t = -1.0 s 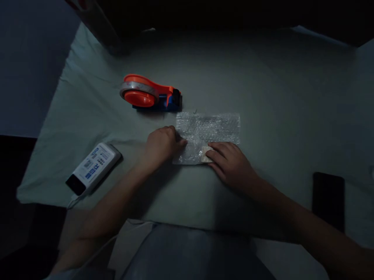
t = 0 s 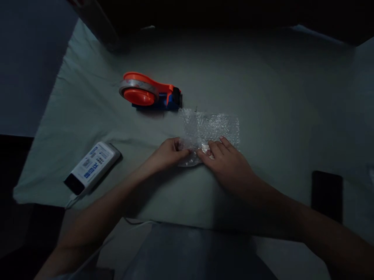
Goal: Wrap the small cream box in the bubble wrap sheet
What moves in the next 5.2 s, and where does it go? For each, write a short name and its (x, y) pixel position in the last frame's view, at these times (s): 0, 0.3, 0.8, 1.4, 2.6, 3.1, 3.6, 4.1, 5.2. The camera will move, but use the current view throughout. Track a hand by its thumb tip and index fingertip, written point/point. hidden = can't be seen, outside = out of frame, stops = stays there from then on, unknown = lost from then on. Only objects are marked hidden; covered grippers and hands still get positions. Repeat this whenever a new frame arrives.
small cream box: (206, 153) (208, 153) (213, 154) (214, 154) (214, 154) (212, 155) stops
clear bubble wrap sheet: (209, 137) (216, 136) (221, 137) (220, 138) (213, 138) (210, 137) (209, 136) (210, 139) (210, 140)
left hand: (193, 151)/(190, 151) (204, 146)/(202, 152) (209, 161)/(215, 152) (212, 163)/(215, 160) (214, 163)/(215, 161) (209, 168)/(214, 160) (206, 164)/(217, 157) (206, 164)/(215, 160) (211, 163)/(213, 161)
right hand: (211, 157)/(200, 150) (212, 158)/(204, 149) (215, 162)/(210, 155) (249, 160)/(250, 149) (217, 143)/(223, 152) (222, 154)/(213, 149) (216, 148)/(210, 145) (219, 135)/(209, 133) (211, 130)/(207, 125)

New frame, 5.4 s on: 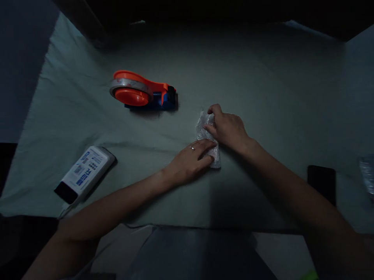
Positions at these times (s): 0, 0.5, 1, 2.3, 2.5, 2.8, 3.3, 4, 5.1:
small cream box: (210, 157) (213, 144) (213, 133) (207, 107) (207, 99) (208, 114) (211, 148) (209, 159) (205, 157)
clear bubble wrap sheet: (208, 138) (209, 134) (211, 129) (207, 105) (207, 98) (208, 111) (211, 144) (211, 156) (207, 144)
left hand: (211, 162)/(211, 160) (211, 139)/(212, 137) (213, 143)/(216, 125) (200, 115)/(204, 94) (201, 112)/(204, 85) (206, 117)/(203, 103) (209, 156)/(209, 140) (207, 168)/(210, 144) (185, 157)/(190, 136)
right hand: (209, 124)/(210, 113) (213, 156)/(211, 135) (213, 141)/(208, 126) (205, 100)/(202, 88) (206, 111)/(202, 87) (210, 113)/(207, 104) (221, 149)/(218, 123) (220, 137)/(216, 138) (233, 145)/(227, 133)

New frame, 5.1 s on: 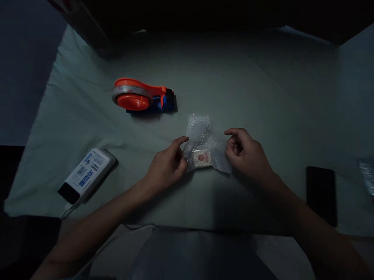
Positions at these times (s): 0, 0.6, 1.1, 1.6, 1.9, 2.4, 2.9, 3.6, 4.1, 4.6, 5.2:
small cream box: (202, 158) (202, 158) (202, 158) (203, 158) (217, 169) (221, 185) stops
clear bubble wrap sheet: (205, 145) (205, 145) (206, 157) (204, 158) (204, 157) (204, 159) (200, 160) (199, 161) (200, 159) (200, 159) (201, 156)
orange and blue tape dispenser: (144, 96) (144, 96) (144, 96) (144, 96) (144, 96) (144, 96) (144, 96) (144, 96) (144, 70) (147, 55) (151, 36)
left hand: (183, 158)/(188, 138) (178, 146)/(185, 147) (189, 196)/(191, 185) (205, 191)/(195, 151) (205, 194)/(196, 153) (193, 154)/(199, 145) (199, 150)/(195, 126) (189, 138)/(188, 116) (129, 73)/(124, 63) unknown
right hand: (229, 147)/(224, 135) (231, 152)/(226, 151) (218, 181)/(226, 180) (206, 165)/(206, 146) (217, 171)/(215, 158) (218, 176)/(213, 160) (206, 146)/(205, 131) (206, 146)/(211, 127) (216, 146)/(217, 130) (218, 146)/(219, 129) (227, 191)/(219, 173)

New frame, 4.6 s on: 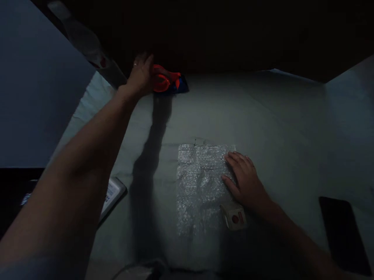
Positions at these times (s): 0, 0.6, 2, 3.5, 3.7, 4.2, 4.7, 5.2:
small cream box: (236, 219) (234, 217) (215, 195) stops
clear bubble wrap sheet: (207, 187) (207, 182) (211, 177) (214, 171) (213, 171) (212, 172) (213, 171) (215, 170)
orange and blue tape dispenser: (160, 96) (165, 82) stops
right hand: (224, 175)/(224, 158) (237, 225)/(227, 204) (217, 203)/(209, 186) (232, 194)/(231, 197) (231, 190)/(231, 192) (217, 205)/(211, 199) stops

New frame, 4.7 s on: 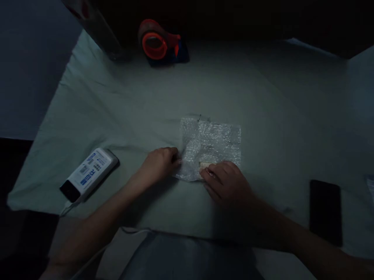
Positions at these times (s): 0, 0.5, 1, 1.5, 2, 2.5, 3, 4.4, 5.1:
clear bubble wrap sheet: (209, 150) (211, 150) (218, 150) (219, 152) (218, 151) (218, 152) (209, 148) (208, 153) (205, 153)
left hand: (180, 159)/(174, 162) (193, 170)/(187, 170) (201, 172)/(209, 175) (208, 183)/(214, 179) (209, 184)/(215, 180) (209, 183)/(214, 180) (208, 185)/(212, 181) (209, 144)/(213, 143) (202, 172)/(208, 160)
right hand: (207, 181)/(201, 172) (208, 181)/(201, 172) (217, 187)/(207, 179) (250, 178)/(247, 174) (231, 172)/(234, 176) (225, 174)/(230, 181) (216, 179)/(211, 175) (213, 185)/(205, 174) (214, 179)/(206, 172)

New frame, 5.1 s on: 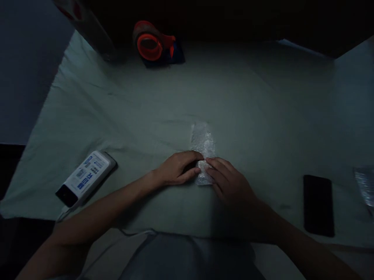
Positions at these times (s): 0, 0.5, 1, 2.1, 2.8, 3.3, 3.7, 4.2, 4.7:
small cream box: (204, 171) (204, 161) (203, 149) (208, 121) (208, 146) (204, 169) (203, 175) (200, 178) (203, 173)
clear bubble wrap sheet: (203, 152) (202, 149) (203, 143) (208, 120) (208, 143) (206, 164) (202, 174) (200, 176) (207, 163)
left hand: (201, 172)/(206, 160) (202, 174)/(207, 156) (201, 153)/(203, 140) (201, 134)/(209, 115) (210, 161)/(209, 130) (209, 175)/(204, 153) (210, 183)/(203, 166) (208, 187)/(203, 172) (206, 186)/(204, 154)
right hand: (213, 178)/(205, 171) (211, 159)/(202, 154) (204, 155)/(202, 139) (209, 121)/(207, 115) (213, 136)/(214, 145) (215, 164)/(210, 151) (214, 176)/(205, 171) (210, 169)/(208, 172) (224, 139)/(225, 133)

